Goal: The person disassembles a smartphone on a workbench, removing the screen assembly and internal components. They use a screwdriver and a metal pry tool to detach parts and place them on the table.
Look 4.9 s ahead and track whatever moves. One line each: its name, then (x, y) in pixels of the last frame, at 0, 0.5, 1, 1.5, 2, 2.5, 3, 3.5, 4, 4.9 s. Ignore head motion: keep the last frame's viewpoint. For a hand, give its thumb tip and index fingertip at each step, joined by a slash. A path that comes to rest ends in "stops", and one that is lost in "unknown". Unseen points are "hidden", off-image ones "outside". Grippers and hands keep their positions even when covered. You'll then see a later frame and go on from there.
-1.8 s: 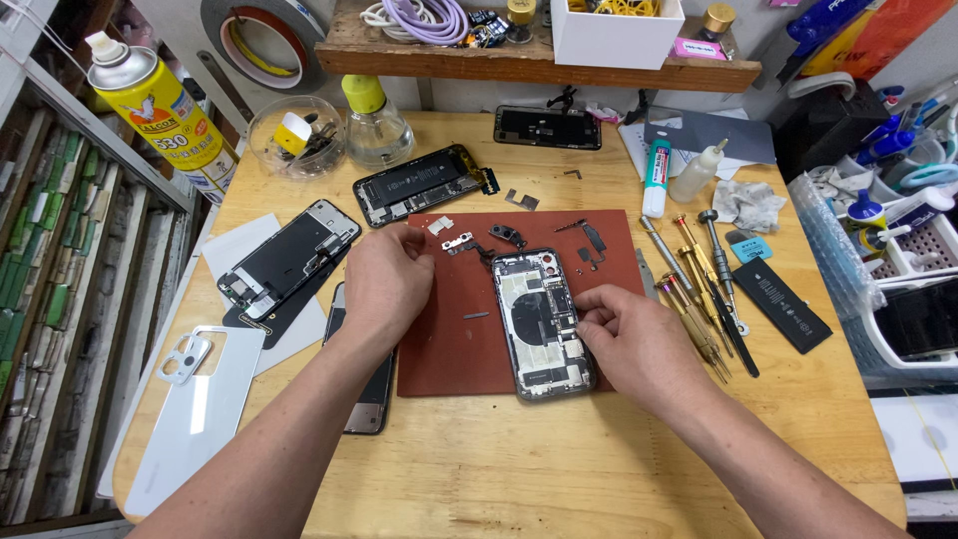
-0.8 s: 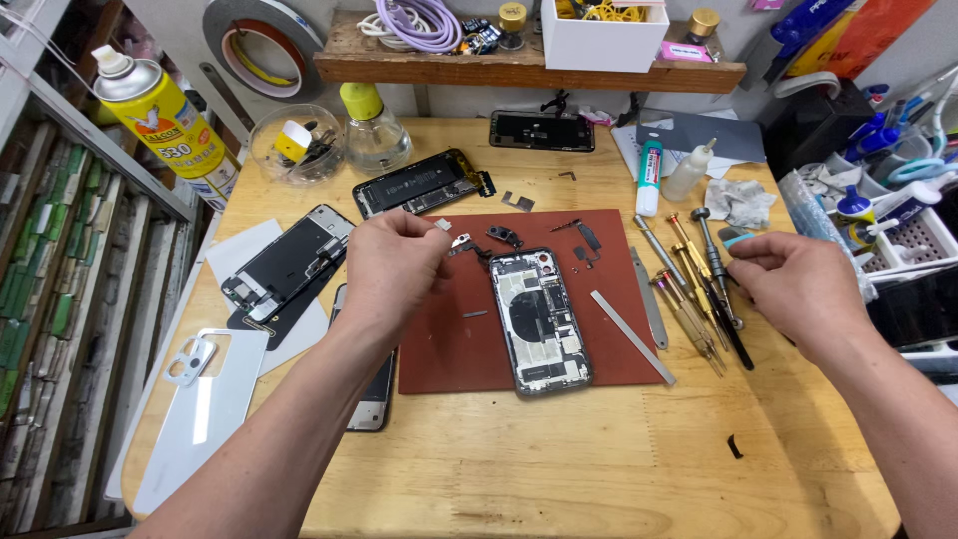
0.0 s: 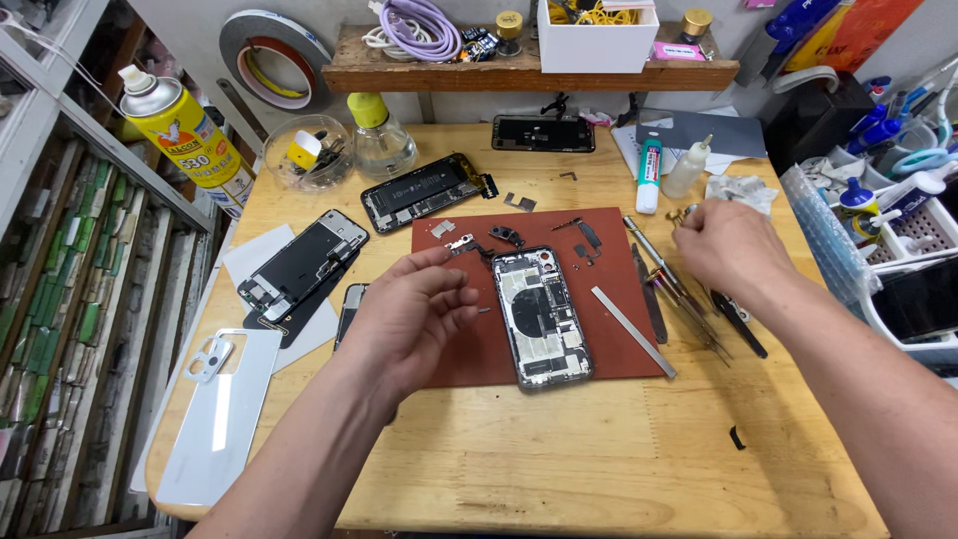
gold precision screwdriver: (656, 227) (636, 211) (596, 209) (590, 212) (595, 228) (606, 227) (609, 224) (603, 231) (592, 238) (565, 240)
tiny metal phone part: (454, 250) (509, 272) (526, 277) (526, 281) (537, 291) (536, 279) (530, 278) (519, 289) (540, 282) (543, 279)
left hand: (453, 273)/(447, 253) (500, 278)/(504, 270) (511, 277)/(522, 266) (515, 281)/(521, 270) (526, 295)/(524, 284) (520, 279)/(528, 275) (511, 285)/(526, 279) (520, 299)/(522, 285) (529, 301)/(542, 272) (528, 298)/(548, 275)
right hand: (676, 234)/(686, 234) (647, 208)/(664, 170) (599, 209)/(655, 131) (591, 217)/(645, 131) (591, 239)/(643, 153) (588, 238)/(654, 161) (598, 236)/(667, 167) (586, 242)/(652, 178) (575, 254)/(634, 186) (556, 262)/(594, 183)

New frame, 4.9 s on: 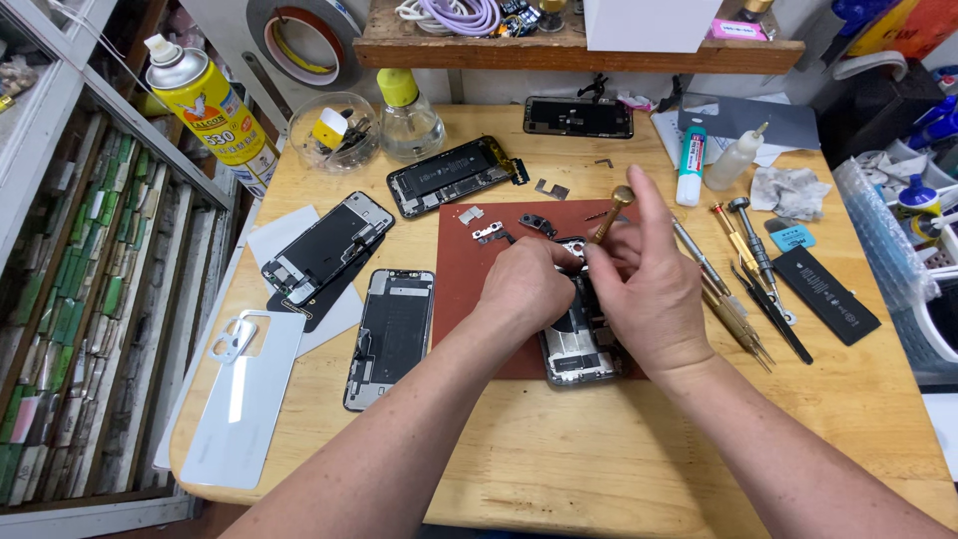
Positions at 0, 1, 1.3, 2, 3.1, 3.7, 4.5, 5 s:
gold precision screwdriver: (605, 226) (632, 229) (633, 230) (624, 230) (622, 235) (596, 227) hidden hidden
right hand: (593, 249)/(643, 166) (621, 235)/(677, 167) (622, 236)/(676, 171) (612, 241)/(654, 172) (610, 249)/(648, 180) (580, 240)/(581, 199) (576, 237)/(568, 225) (585, 230)/(566, 201)

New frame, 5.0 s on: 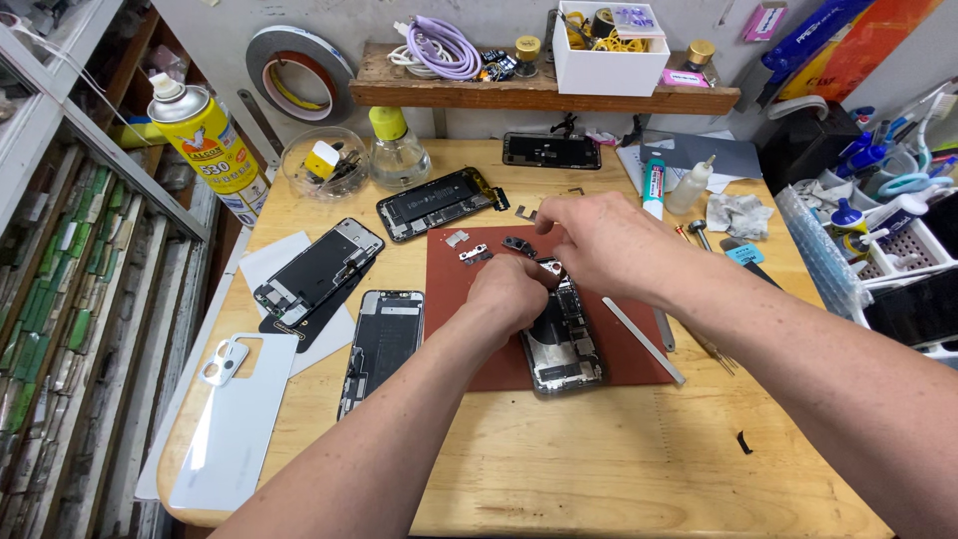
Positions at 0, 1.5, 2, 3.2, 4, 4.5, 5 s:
gold precision screwdriver: hidden (597, 230) (597, 242) (600, 245) (603, 247) (637, 238) (640, 304)
right hand: (562, 250)/(544, 224) (579, 235)/(595, 189) (587, 245)/(603, 205) (591, 249)/(606, 212) (595, 246)/(612, 212) (631, 228)/(663, 183) (636, 286)/(663, 250)

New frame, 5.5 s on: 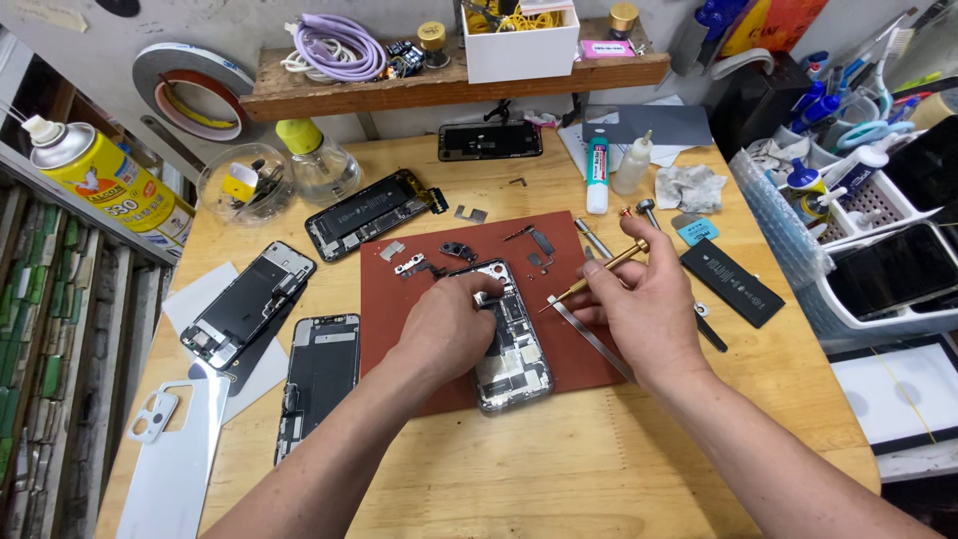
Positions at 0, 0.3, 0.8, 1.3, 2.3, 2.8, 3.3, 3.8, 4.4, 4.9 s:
gold precision screwdriver: (594, 275) (587, 268) (530, 259) (526, 263) (499, 269) (642, 251) stops
left hand: (481, 319)/(499, 293) (486, 319)/(500, 294) (485, 322)/(495, 293) (485, 321)/(496, 297) (483, 322)/(496, 295) (454, 344)/(458, 317) (449, 361)/(439, 333) (452, 365)/(444, 339) (450, 368)/(444, 340) (425, 339)/(419, 321)
right hand: (590, 263)/(621, 221) (586, 259)/(618, 213) (522, 265)/(531, 210) (518, 267)/(527, 213) (494, 279)/(484, 216) (634, 292)/(631, 218) (528, 309)/(530, 290) (520, 314)/(512, 293) (518, 316)/(514, 297) (531, 314)/(524, 280)

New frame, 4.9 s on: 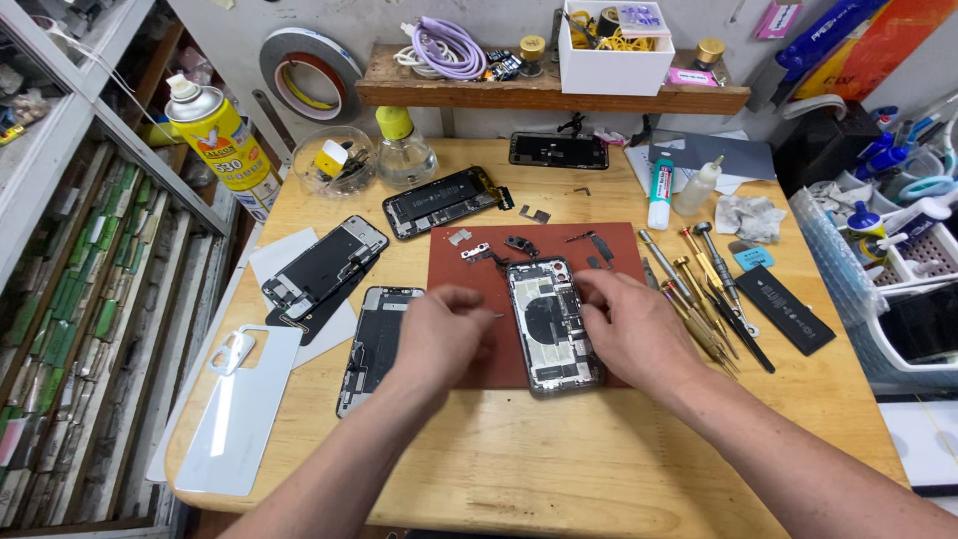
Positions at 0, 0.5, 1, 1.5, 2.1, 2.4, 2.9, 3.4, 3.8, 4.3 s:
black flex cable with silver bracket: (474, 252) (476, 250) (470, 249) (530, 266) stops
left hand: (487, 319)/(479, 303) (464, 259)/(460, 247) (453, 257)/(450, 255) (516, 269)/(513, 266) (517, 269)/(515, 262) (512, 271)/(517, 266) (517, 270)/(515, 263) stops
right hand: (591, 310)/(586, 278) (604, 306)/(602, 274) (605, 306)/(602, 276) (604, 294)/(600, 272) (585, 283)/(588, 264) (569, 287)/(569, 277) (571, 280)/(574, 280) (569, 282)/(574, 281) (571, 283)/(573, 279) (557, 293)/(541, 276)

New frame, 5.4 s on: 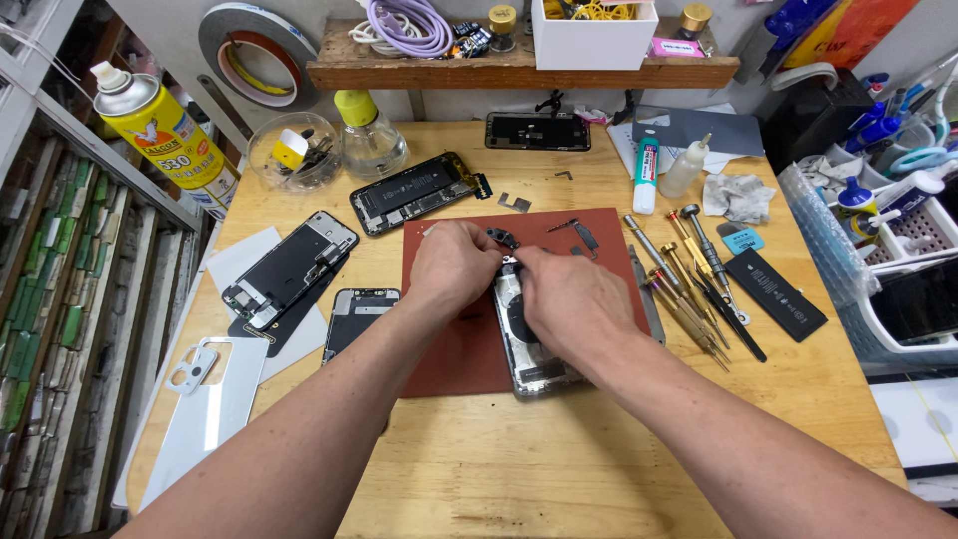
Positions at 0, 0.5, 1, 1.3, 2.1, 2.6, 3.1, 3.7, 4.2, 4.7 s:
black tweezers: (730, 317) (711, 297) (739, 265) (604, 256) (530, 258) (531, 259) (534, 259) (539, 261) (554, 262) (548, 257)
right hand: (534, 276)/(526, 259) (716, 310)/(731, 298) (733, 278)/(740, 265) (612, 271)/(609, 248) (546, 263)/(548, 258) (548, 262)/(548, 258) (549, 266)/(552, 260) (554, 269)/(556, 264) stops

